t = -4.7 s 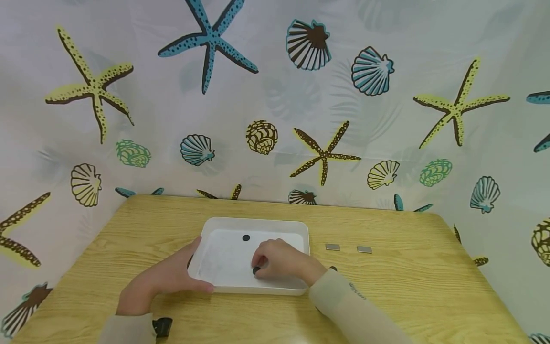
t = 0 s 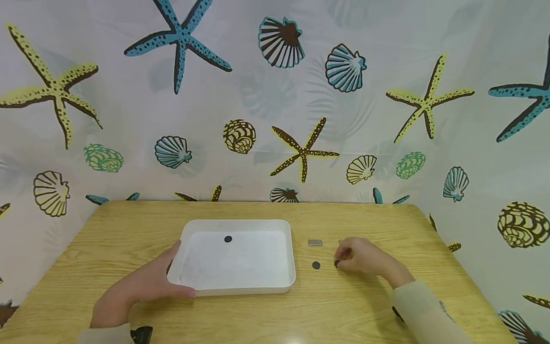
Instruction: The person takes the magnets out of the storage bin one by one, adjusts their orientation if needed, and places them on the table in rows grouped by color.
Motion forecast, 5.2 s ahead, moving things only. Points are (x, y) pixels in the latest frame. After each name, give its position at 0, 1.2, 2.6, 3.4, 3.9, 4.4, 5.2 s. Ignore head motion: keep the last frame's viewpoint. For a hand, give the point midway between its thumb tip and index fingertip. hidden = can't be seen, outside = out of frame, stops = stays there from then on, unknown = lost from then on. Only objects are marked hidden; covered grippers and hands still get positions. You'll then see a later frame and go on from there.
round black magnet: (228, 239) (228, 239) (228, 239) (228, 247) (226, 249) (228, 238) (245, 237)
right hand: (316, 253) (257, 226) (215, 233) (215, 243) (214, 243) (215, 235) (231, 234)

